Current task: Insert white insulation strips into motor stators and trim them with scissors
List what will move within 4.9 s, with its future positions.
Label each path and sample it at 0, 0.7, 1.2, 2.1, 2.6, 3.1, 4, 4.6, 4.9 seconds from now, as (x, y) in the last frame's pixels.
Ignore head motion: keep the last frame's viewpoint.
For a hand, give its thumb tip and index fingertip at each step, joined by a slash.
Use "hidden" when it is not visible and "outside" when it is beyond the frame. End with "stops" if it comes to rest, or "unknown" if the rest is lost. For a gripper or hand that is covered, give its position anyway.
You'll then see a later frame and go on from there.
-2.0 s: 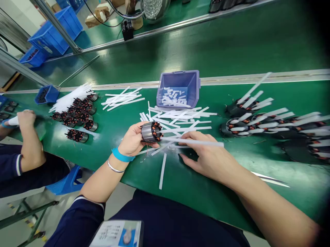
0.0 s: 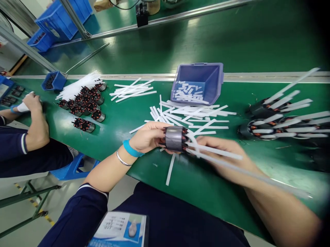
copper-wound motor stator: (175, 139) (176, 143) (185, 149) (189, 152) (165, 124) (174, 139) (191, 150) (185, 145) (163, 123)
white insulation strip: (215, 151) (206, 162) hidden hidden hidden hidden hidden hidden hidden
left hand: (171, 138)/(180, 135) (183, 146)/(185, 136) (181, 150)/(183, 143) (181, 153)/(183, 150) (167, 127)/(170, 120) (179, 145)/(186, 130) (182, 149)/(182, 141) (183, 147)/(183, 137) (171, 130)/(168, 115)
right hand: (192, 151)/(187, 155) (203, 148)/(204, 149) unknown

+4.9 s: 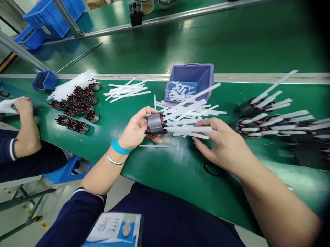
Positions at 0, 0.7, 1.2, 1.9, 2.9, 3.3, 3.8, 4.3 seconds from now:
copper-wound motor stator: (156, 123) (168, 139) (178, 144) (180, 150) (165, 137) (176, 147) (254, 132) (245, 128)
left hand: (164, 130)/(161, 115) (174, 144)/(177, 132) (177, 143)/(185, 135) (171, 149)/(177, 142) (173, 137)/(177, 138) (182, 146)/(184, 133) (172, 126)/(166, 118) (96, 125)/(85, 116)
right hand: (196, 135)/(191, 134) (198, 146)/(197, 146) (188, 147)/(187, 144) (177, 152)/(188, 154) (194, 141)/(190, 133) (176, 162)/(181, 152) (230, 131)/(249, 129) (175, 166)/(172, 152)

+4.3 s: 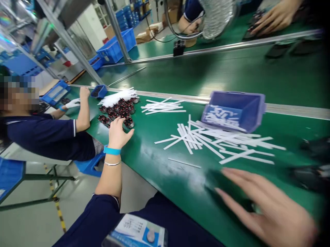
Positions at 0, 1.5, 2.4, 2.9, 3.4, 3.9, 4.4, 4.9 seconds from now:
copper-wound motor stator: hidden (229, 148) (217, 167) (227, 165) (234, 172) (183, 121) (190, 135) (217, 160)
white insulation strip: hidden (262, 161) (236, 170) (247, 168) (238, 161) (229, 153) (219, 145) (245, 178)
left hand: (133, 129)/(127, 120) (217, 139)/(222, 149) (218, 168)/(212, 157) unknown
right hand: (210, 188)/(207, 173) (269, 169)/(267, 170) (227, 172)/(233, 168) (224, 165)/(234, 164) (239, 163)/(256, 177) (200, 156)/(199, 155) (211, 147)/(202, 147) (260, 176)/(256, 181)

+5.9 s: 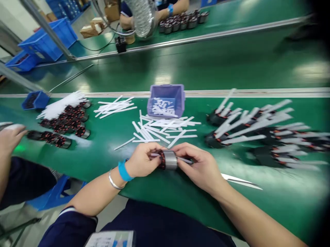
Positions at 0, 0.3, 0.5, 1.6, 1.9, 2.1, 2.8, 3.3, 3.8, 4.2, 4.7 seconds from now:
copper-wound motor stator: (169, 160) (169, 165) (161, 151) (152, 146) (163, 151) (165, 155) (133, 136) (141, 141) (158, 150) (167, 155) (168, 160)
white insulation strip: (183, 160) (184, 164) (176, 149) hidden hidden hidden hidden hidden hidden hidden hidden
white insulation strip: hidden hidden hidden (187, 147) (180, 151) (178, 152) (159, 141) (165, 153) (180, 165) hidden hidden
left hand: (161, 161)/(168, 155) (163, 166)/(166, 159) (154, 152)/(157, 144) (153, 147)/(160, 137) (160, 156)/(167, 142) (164, 155)/(169, 146) (140, 138)/(141, 130) (146, 146)/(148, 140) (155, 155)/(164, 145) (164, 157)/(169, 151) (168, 164)/(164, 154)
right hand: (174, 157)/(174, 160) (170, 160)/(181, 169) (171, 147)/(170, 152) (190, 149)/(190, 149) (175, 152)/(173, 151) (173, 152)/(171, 152) (157, 146)/(158, 146) (163, 149)/(163, 152) (180, 158)/(179, 161) (168, 158)/(173, 156) (168, 158)/(174, 162)

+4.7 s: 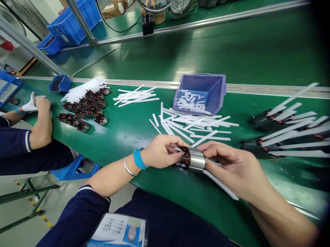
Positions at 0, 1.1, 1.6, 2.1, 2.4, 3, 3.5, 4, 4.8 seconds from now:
copper-wound motor stator: (194, 160) (163, 131) (185, 148) (198, 158) (197, 161) (197, 163) (193, 155) (193, 153) (195, 156)
white insulation strip: hidden hidden (213, 156) (185, 153) (191, 156) (203, 163) (216, 171) (218, 168) (214, 172)
left hand: (195, 165)/(189, 153) (167, 131)/(170, 123) (187, 151)/(195, 143) (189, 166)/(201, 147) (188, 161)/(199, 149) (189, 160)/(188, 158) (186, 154)/(187, 149) (185, 155)/(189, 150) (187, 157)/(189, 152)
right hand: (196, 158)/(202, 163) (184, 141)/(183, 140) (208, 159)/(206, 158) (198, 160)/(205, 159) (194, 165)/(205, 162) (198, 162)/(202, 168) (205, 170)/(204, 163) (204, 169)/(200, 164) (196, 169)/(203, 178)

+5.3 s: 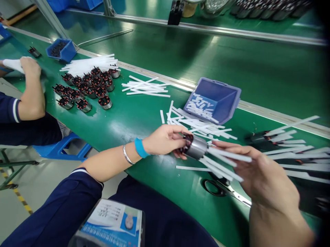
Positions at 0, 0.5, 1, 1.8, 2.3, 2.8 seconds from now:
copper-wound motor stator: (195, 147) (163, 111) (178, 133) (202, 162) (197, 165) (197, 169)
white insulation strip: hidden hidden (209, 147) (224, 172) (226, 176) (228, 186)
left hand: (187, 145)/(193, 137) (171, 111)/(168, 103) (184, 136)/(185, 127) (195, 165)/(208, 154) (189, 162)/(196, 159) (201, 173)/(195, 162)
right hand: (237, 157)/(220, 153) (177, 131)/(177, 131) (218, 157)/(219, 154) (216, 166)/(205, 164) (201, 166)/(201, 167) (201, 169)/(214, 179)

